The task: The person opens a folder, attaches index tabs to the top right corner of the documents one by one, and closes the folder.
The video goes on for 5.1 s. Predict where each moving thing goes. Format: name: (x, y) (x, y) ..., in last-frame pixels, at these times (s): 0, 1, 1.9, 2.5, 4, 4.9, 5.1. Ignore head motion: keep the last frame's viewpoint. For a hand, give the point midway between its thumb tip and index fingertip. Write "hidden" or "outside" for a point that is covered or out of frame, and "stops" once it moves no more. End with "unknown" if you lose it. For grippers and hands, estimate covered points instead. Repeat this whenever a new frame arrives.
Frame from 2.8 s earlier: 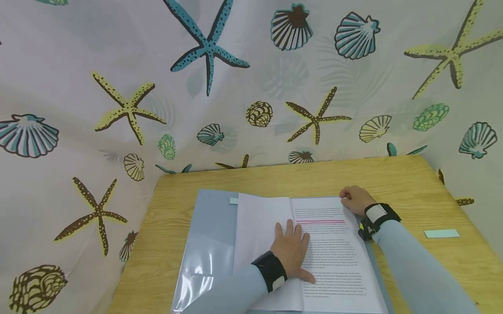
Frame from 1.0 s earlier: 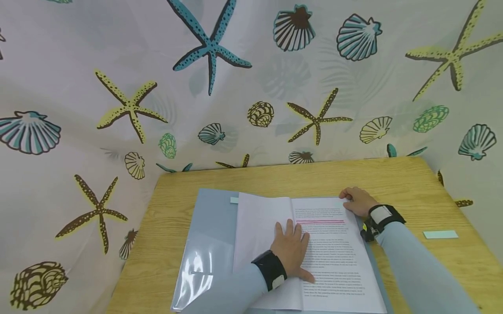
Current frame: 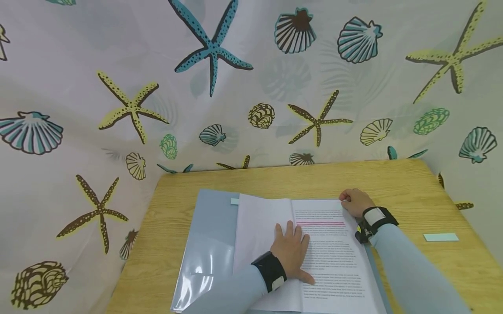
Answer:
light blue index tab: (337, 205) (340, 205) (357, 207) stops
right hand: (338, 199) (338, 201) (342, 197) (352, 235) (345, 240) (344, 238) (347, 236)

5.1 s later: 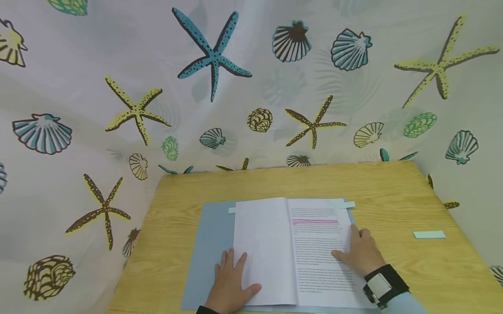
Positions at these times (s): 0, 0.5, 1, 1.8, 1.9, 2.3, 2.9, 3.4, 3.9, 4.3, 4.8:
document page with pink highlight: (324, 250) (325, 249) (325, 248) (326, 249) (326, 248) (327, 249) (312, 245) (282, 241) (268, 244) (262, 246) (261, 247)
left hand: (254, 263) (248, 256) (248, 256) (249, 255) (249, 255) (248, 254) (248, 253) (247, 245) (273, 244) (291, 255) (280, 254)
right hand: (340, 235) (352, 233) (352, 235) (352, 237) (353, 238) (350, 235) (321, 239) (301, 238) (293, 241) stops

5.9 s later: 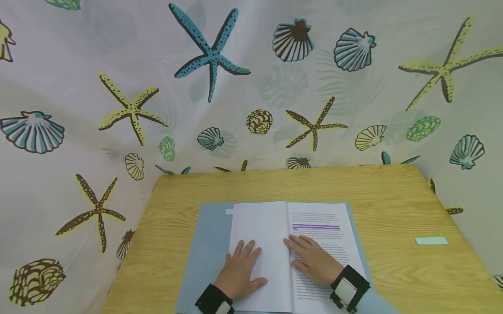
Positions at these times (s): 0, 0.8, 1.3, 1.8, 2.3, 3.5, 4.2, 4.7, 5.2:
pad of light blue index tabs: (431, 241) (431, 241) (431, 241) (431, 241) (431, 241) (414, 240) (386, 232) (340, 234) (298, 265)
left hand: (265, 259) (265, 258) (265, 257) (265, 255) (266, 253) (266, 254) (267, 254) (277, 253) (291, 258)
right hand: (287, 246) (288, 246) (291, 244) (303, 237) (387, 221) (405, 231) (385, 224) (343, 225) (302, 250)

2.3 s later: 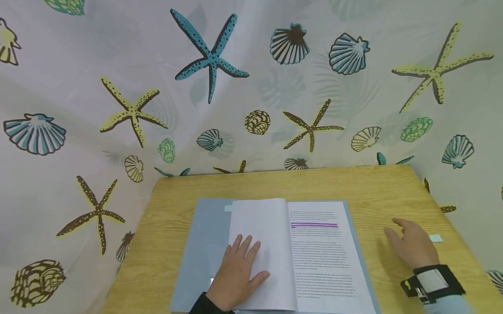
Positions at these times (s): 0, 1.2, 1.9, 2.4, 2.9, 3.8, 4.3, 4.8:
pad of light blue index tabs: (434, 238) (409, 238) (382, 230) (337, 231) (295, 260) (290, 263) (289, 258) (289, 258)
left hand: (265, 252) (264, 253) (265, 253) (276, 251) (289, 256) (289, 259) (287, 252) (289, 252)
right hand: (383, 220) (401, 230) (381, 223) (340, 224) (300, 248) (293, 250) (296, 246) (294, 246)

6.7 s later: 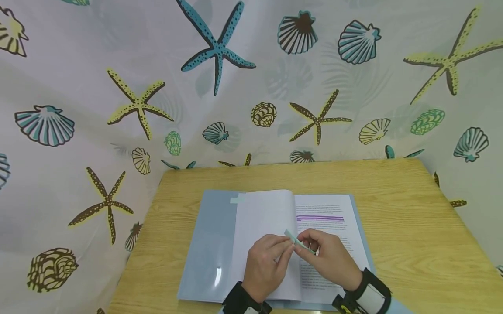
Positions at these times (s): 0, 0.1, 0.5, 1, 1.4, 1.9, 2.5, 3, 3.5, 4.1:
pad of light blue index tabs: (300, 242) (300, 243) (300, 242) (304, 240) (314, 235) (359, 227) (421, 233) (426, 231) stops
light blue index tab: hidden hidden hidden hidden (288, 239) (276, 240) (273, 242) (275, 242) (273, 244) (296, 249)
left hand: (293, 239) (294, 240) (295, 240) (292, 239) (285, 235) (272, 236) (271, 237) (273, 237) (274, 242) (292, 250)
right hand: (294, 240) (294, 240) (297, 239) (302, 236) (312, 232) (356, 221) (419, 225) (424, 225) (394, 213) (292, 246)

